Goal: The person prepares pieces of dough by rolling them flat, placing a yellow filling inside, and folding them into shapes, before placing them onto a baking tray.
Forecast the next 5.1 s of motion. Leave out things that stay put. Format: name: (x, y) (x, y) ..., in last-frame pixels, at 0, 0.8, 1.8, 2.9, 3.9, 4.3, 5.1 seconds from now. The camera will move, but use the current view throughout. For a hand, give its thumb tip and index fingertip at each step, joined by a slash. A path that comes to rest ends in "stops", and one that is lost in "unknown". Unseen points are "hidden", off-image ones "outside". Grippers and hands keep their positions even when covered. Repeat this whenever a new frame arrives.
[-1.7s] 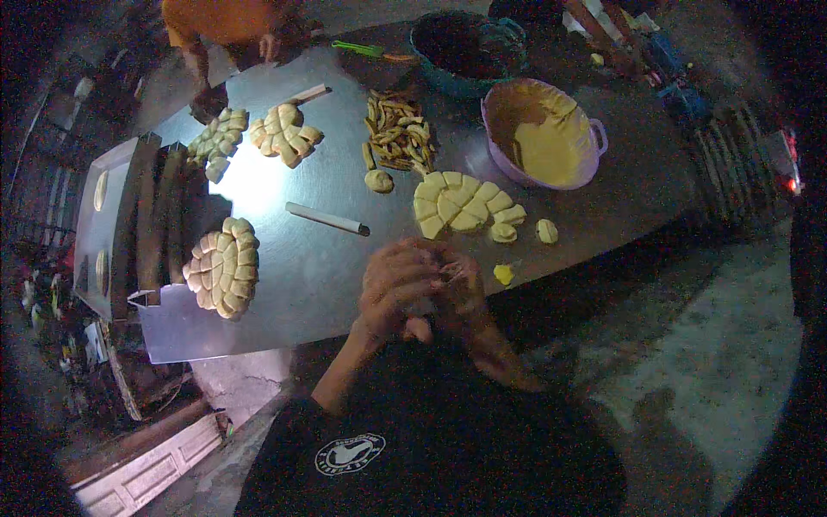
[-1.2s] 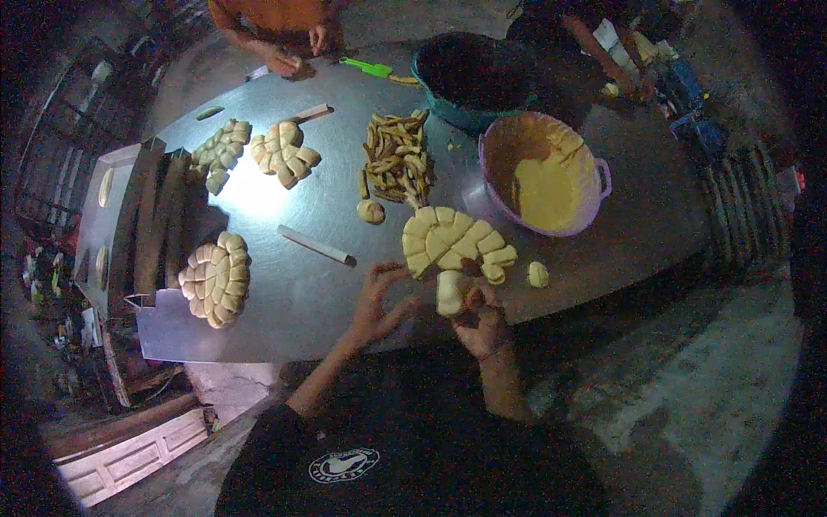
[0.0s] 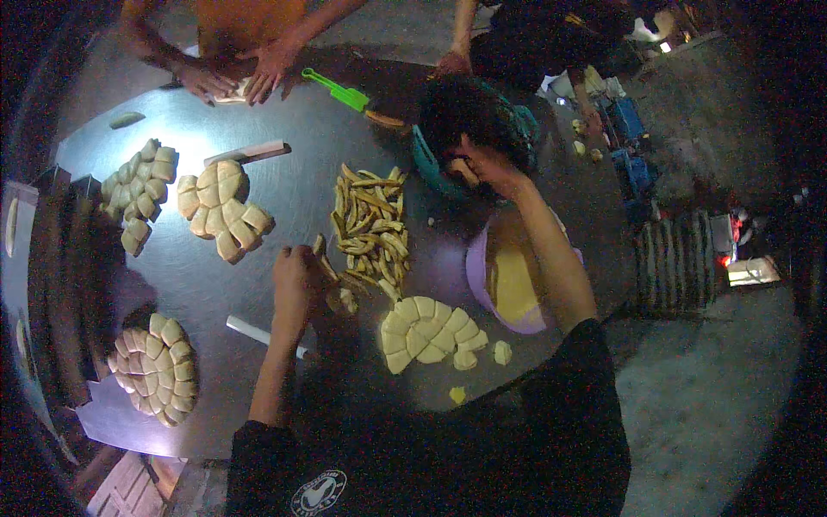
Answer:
white rolling pin: (269, 339) (269, 339) (269, 339) (269, 339) (269, 339) (269, 339) (271, 385)
piece of dough: (463, 171) (511, 511) outside (357, 493) (269, 404) (269, 404) (271, 412)
yellow banana strip: (319, 247) (457, 441) (280, 485) hidden hidden hidden hidden
left hand: (312, 266)/(305, 249) (418, 452)/(416, 415) (253, 495)/(249, 481) (332, 460)/(324, 449) (279, 371)/(237, 344) (268, 379)/(223, 366) (251, 386)/(239, 381)
right hand: (462, 138)/(448, 157) (493, 421)/(474, 390) (322, 489)/(305, 471) (351, 454)/(346, 443) (291, 363)/(315, 342) (303, 371)/(322, 351) (273, 369)/(253, 349)

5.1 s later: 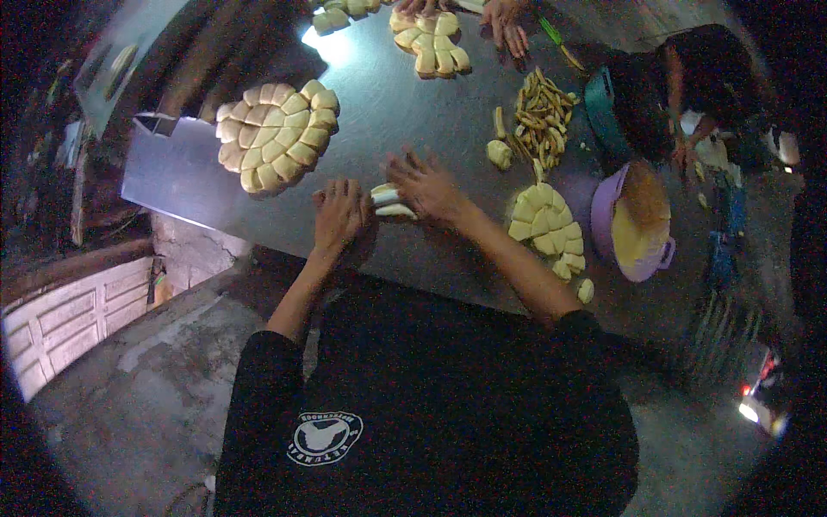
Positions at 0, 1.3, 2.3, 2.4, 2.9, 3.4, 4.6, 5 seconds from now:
white rolling pin: (392, 195) (407, 184) (399, 200) (413, 184) (429, 163) (395, 215) (410, 140) (479, 145)
left hand: (362, 195)/(352, 185) (384, 157)/(380, 150) (371, 193)/(373, 171) (393, 154)/(385, 134) (399, 145)/(394, 141) (360, 196)/(347, 166) (388, 118)/(376, 105) (386, 276)/(397, 245)
right hand: (397, 187)/(391, 159) (442, 141)/(469, 120) (437, 191)/(454, 166) (449, 167)/(474, 147) (464, 122)/(484, 108) (433, 197)/(448, 168) (432, 131)/(435, 116) (393, 261)/(399, 225)

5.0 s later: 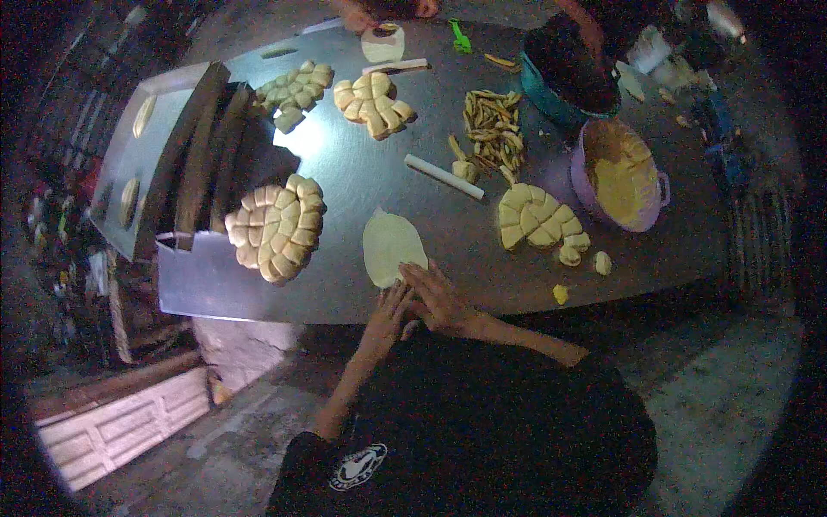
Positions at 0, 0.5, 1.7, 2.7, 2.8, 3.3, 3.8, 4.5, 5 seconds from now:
piece of dough: (393, 248) (389, 234) (330, 251) (328, 267) stops
piece of dough: (570, 255) (570, 255) (570, 255) (570, 255) (570, 255) (569, 256) (562, 226) (612, 270) (575, 85)
left hand: (411, 320)/(411, 290) (381, 269)/(358, 245) (315, 257)/(308, 253) (345, 255)/(336, 240) (379, 268)/(373, 243) (430, 218)/(429, 188) (536, 237)/(535, 218) (580, 306)/(585, 252) (472, 124)/(477, 112)
right hand: (410, 303)/(404, 271) (403, 253)/(411, 220) (357, 298)/(367, 272) (383, 284)/(386, 251) (413, 301)/(404, 271) (566, 252)/(578, 258) (553, 244)/(560, 215) (592, 273)/(586, 213) (574, 85)/(567, 71)

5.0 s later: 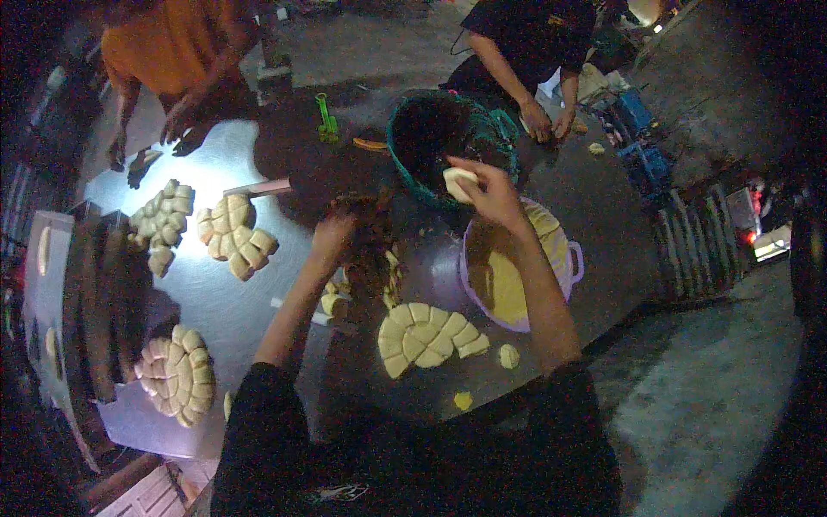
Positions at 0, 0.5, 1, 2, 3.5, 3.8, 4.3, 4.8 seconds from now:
white rolling pin: (314, 317) (314, 317) (314, 317) (314, 317) (314, 317) (314, 317) (314, 317) (282, 388)
piece of dough: (459, 182) (452, 187) (483, 311) (494, 469) (298, 390) stops
yellow banana strip: hidden (359, 222) (445, 327) (474, 443) hidden hidden hidden hidden
left hand: (349, 231)/(353, 216) (354, 238)/(350, 233) (438, 337)/(450, 316) (446, 448)/(446, 439) (295, 382)/(274, 370) (296, 374)/(260, 350) (277, 375)/(237, 364) (271, 388)/(246, 381)
right hand: (459, 178)/(451, 159) (454, 147)/(445, 168) (491, 284)/(468, 256) (503, 438)/(492, 421) (317, 375)/(336, 364) (304, 368)/(321, 346) (318, 354)/(333, 333) (315, 369)/(304, 357)

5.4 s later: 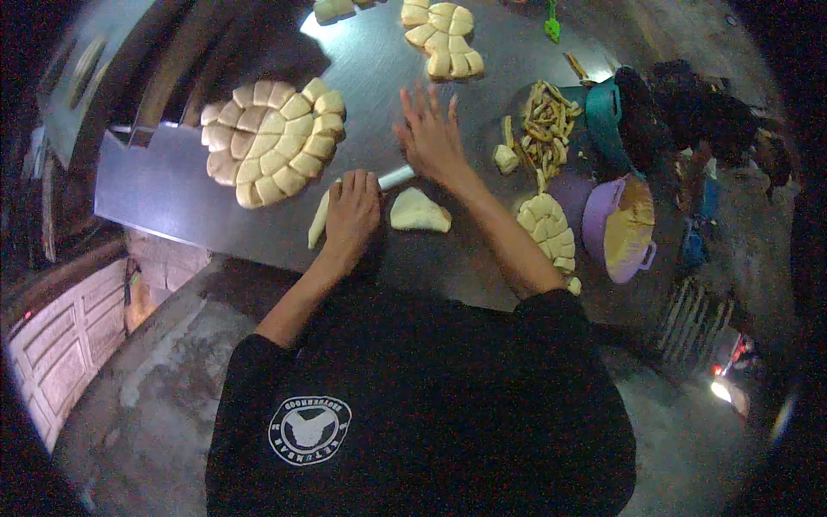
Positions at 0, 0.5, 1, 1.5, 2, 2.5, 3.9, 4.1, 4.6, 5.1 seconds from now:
white rolling pin: (394, 178) (437, 190) (420, 210) (410, 233) (429, 168) (417, 210) (426, 155) (496, 159) stops
piece of dough: (420, 212) (420, 212) (420, 212) (420, 212) (420, 212) (420, 212) (420, 212) (425, 212) (423, 205) (424, 177)
left hand: (383, 192)/(371, 179) (427, 163)/(415, 152) (392, 189)/(383, 156) (367, 236)/(368, 216) (409, 126)/(395, 119) (388, 185)/(379, 167) (415, 175)/(408, 154) (407, 251)/(408, 230) (391, 246)/(390, 221) (393, 164)/(389, 134)
right hand: (403, 132)/(406, 97) (469, 169)/(491, 144) (453, 179)/(473, 151) (445, 221)/(455, 190) (473, 133)/(495, 118) (449, 169)/(471, 144) (455, 166)/(458, 154) (459, 199)/(466, 186) (417, 255)/(422, 227) (441, 161)/(445, 139)

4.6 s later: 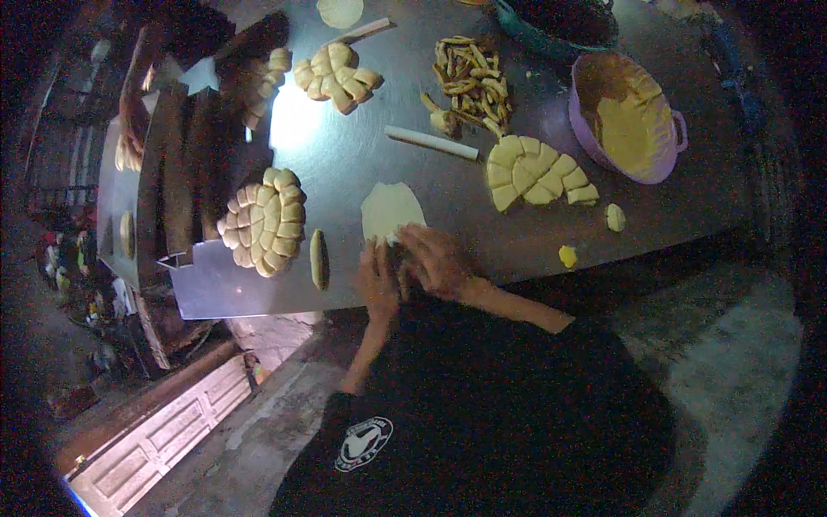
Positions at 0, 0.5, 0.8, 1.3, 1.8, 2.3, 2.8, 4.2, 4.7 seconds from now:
piece of dough: (392, 215) (377, 193) (374, 184) (296, 266) (329, 252) (315, 254) stops
piece of dough: hidden hidden hidden hidden hidden hidden hidden (543, 206) (566, 217)
left hand: (396, 261)/(383, 240) (358, 194)/(342, 174) (378, 200)/(365, 183) (316, 273)/(307, 264) (316, 272)/(306, 266) (326, 259)/(291, 255) (343, 252)/(336, 238) (546, 238)/(538, 195) (578, 249)/(571, 180)
right hand: (408, 259)/(401, 233) (383, 171)/(379, 151) (394, 186)/(390, 172) (315, 245)/(308, 246) (375, 250)/(364, 242) (546, 277)/(553, 245) (407, 265)/(388, 236) (545, 213)/(542, 183) (605, 221)/(596, 163)

